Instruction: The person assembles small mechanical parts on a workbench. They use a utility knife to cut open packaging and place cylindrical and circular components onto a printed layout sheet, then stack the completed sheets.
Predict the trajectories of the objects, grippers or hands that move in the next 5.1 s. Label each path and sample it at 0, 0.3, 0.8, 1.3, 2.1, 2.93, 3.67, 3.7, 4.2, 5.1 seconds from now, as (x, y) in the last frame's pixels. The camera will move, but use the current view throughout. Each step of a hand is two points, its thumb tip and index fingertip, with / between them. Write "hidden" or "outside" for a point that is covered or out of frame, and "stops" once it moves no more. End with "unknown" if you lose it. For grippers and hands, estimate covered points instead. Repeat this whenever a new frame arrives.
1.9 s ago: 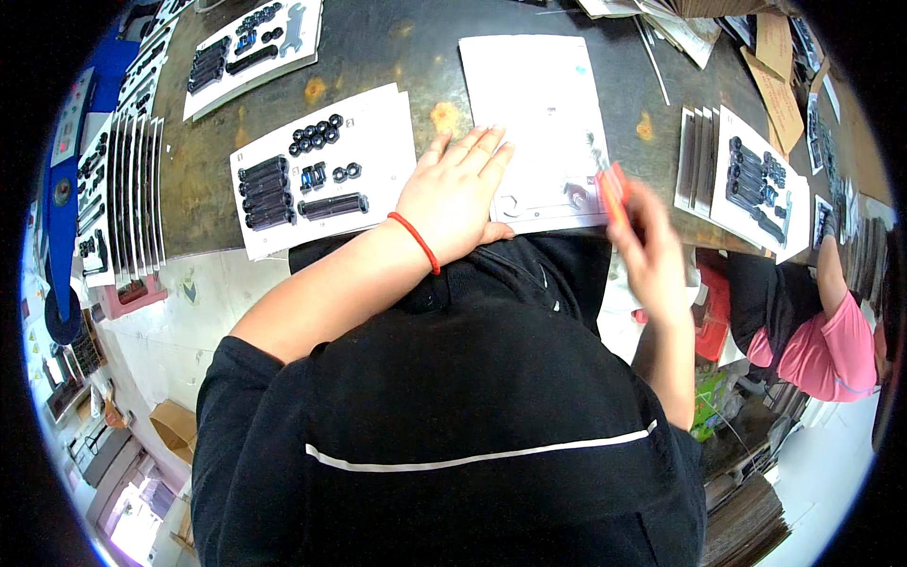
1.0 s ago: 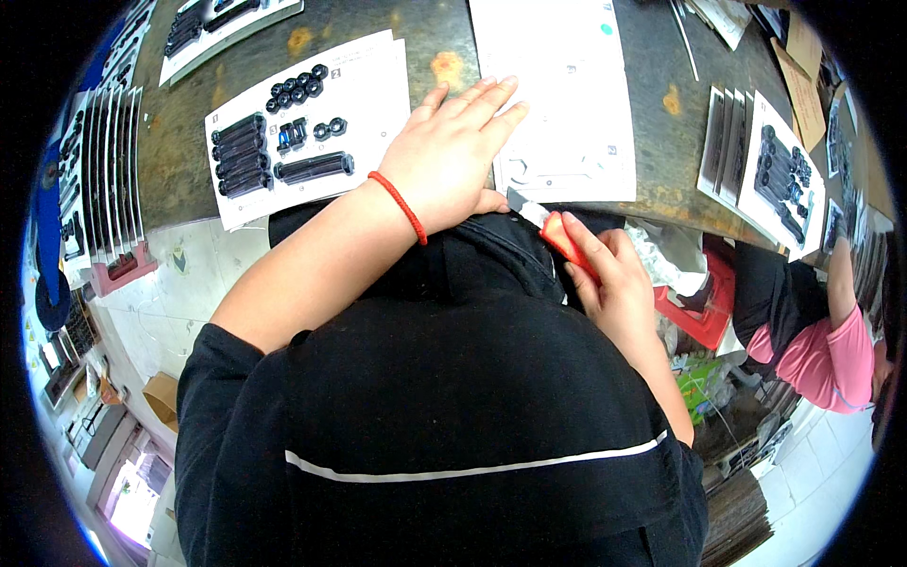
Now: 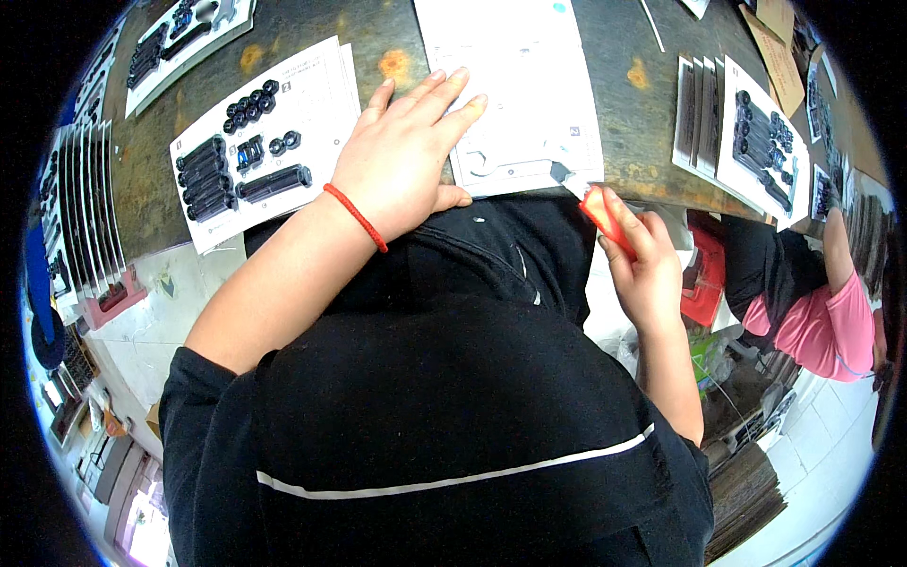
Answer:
red utility knife: (602, 214) (603, 207) (565, 209) (606, 215) (565, 148) (533, 161) (516, 211) (517, 212) (612, 147) (596, 52)
white printed card with green dot: (513, 91) (513, 95) (498, 82) (571, 118) (570, 119) (570, 128) (567, 128) (567, 129) (568, 121) (555, 130)
small flat silver wrench: (516, 164) (516, 164) (509, 151) (498, 134) (481, 108) (489, 101) (486, 100) (487, 101) (487, 90) (510, 64)
right hand: (604, 243)/(607, 194) (605, 230)/(605, 180) (572, 241)/(574, 192) (627, 222)/(614, 180) (572, 155)/(574, 114) (538, 170)/(545, 125) (525, 237)/(528, 182) (523, 238)/(526, 184) (612, 160)/(621, 116) (584, 107)/(611, 57)

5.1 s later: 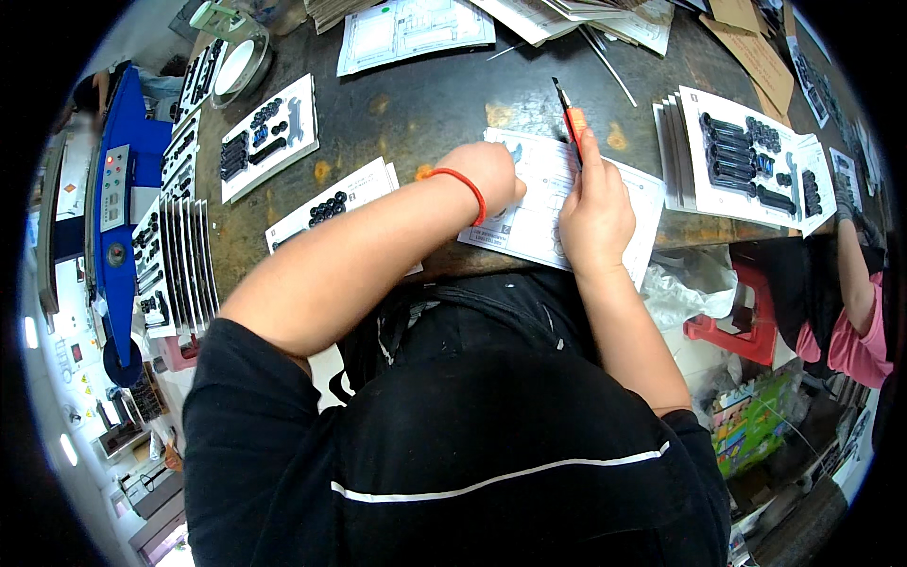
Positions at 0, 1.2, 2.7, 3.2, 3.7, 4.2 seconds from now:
red utility knife: (575, 130) (571, 118) (593, 138) (595, 134) (591, 129) (587, 132)
small flat silver wrench: (514, 159) (486, 168) (471, 167) (498, 158) (488, 163) (499, 154)
left hand: (516, 189)/(485, 183) (503, 179)/(467, 176) (498, 189)/(456, 180) (503, 184)/(469, 189) (502, 189)/(466, 190) (511, 190)/(480, 186)
right hand: (580, 181)/(587, 131) (562, 165)/(562, 134) (521, 179)/(529, 135) (526, 178)/(533, 135) (517, 182)/(517, 147) (522, 153)/(516, 152)

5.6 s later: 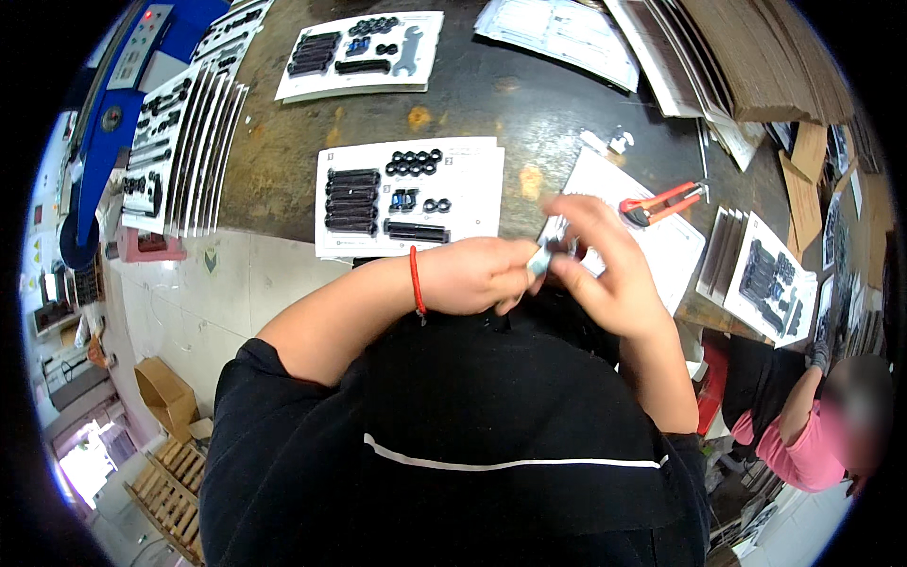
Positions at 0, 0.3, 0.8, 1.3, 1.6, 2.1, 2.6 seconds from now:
small flat silver wrench: (547, 248) (520, 271) (495, 216) (479, 208) (478, 216) (484, 213) (489, 228)
left hand: (532, 276)/(530, 284) (478, 267)/(492, 256) (460, 207)/(492, 192) (381, 173)/(384, 123) (325, 190)/(319, 156) (344, 253)/(332, 246) (389, 283)/(395, 281)
right hand: (562, 261)/(550, 216) (528, 269)/(524, 265) (490, 247)/(506, 235) (474, 249)/(495, 231) (481, 253)/(497, 233) (507, 154)/(508, 137) (516, 171)/(521, 163)

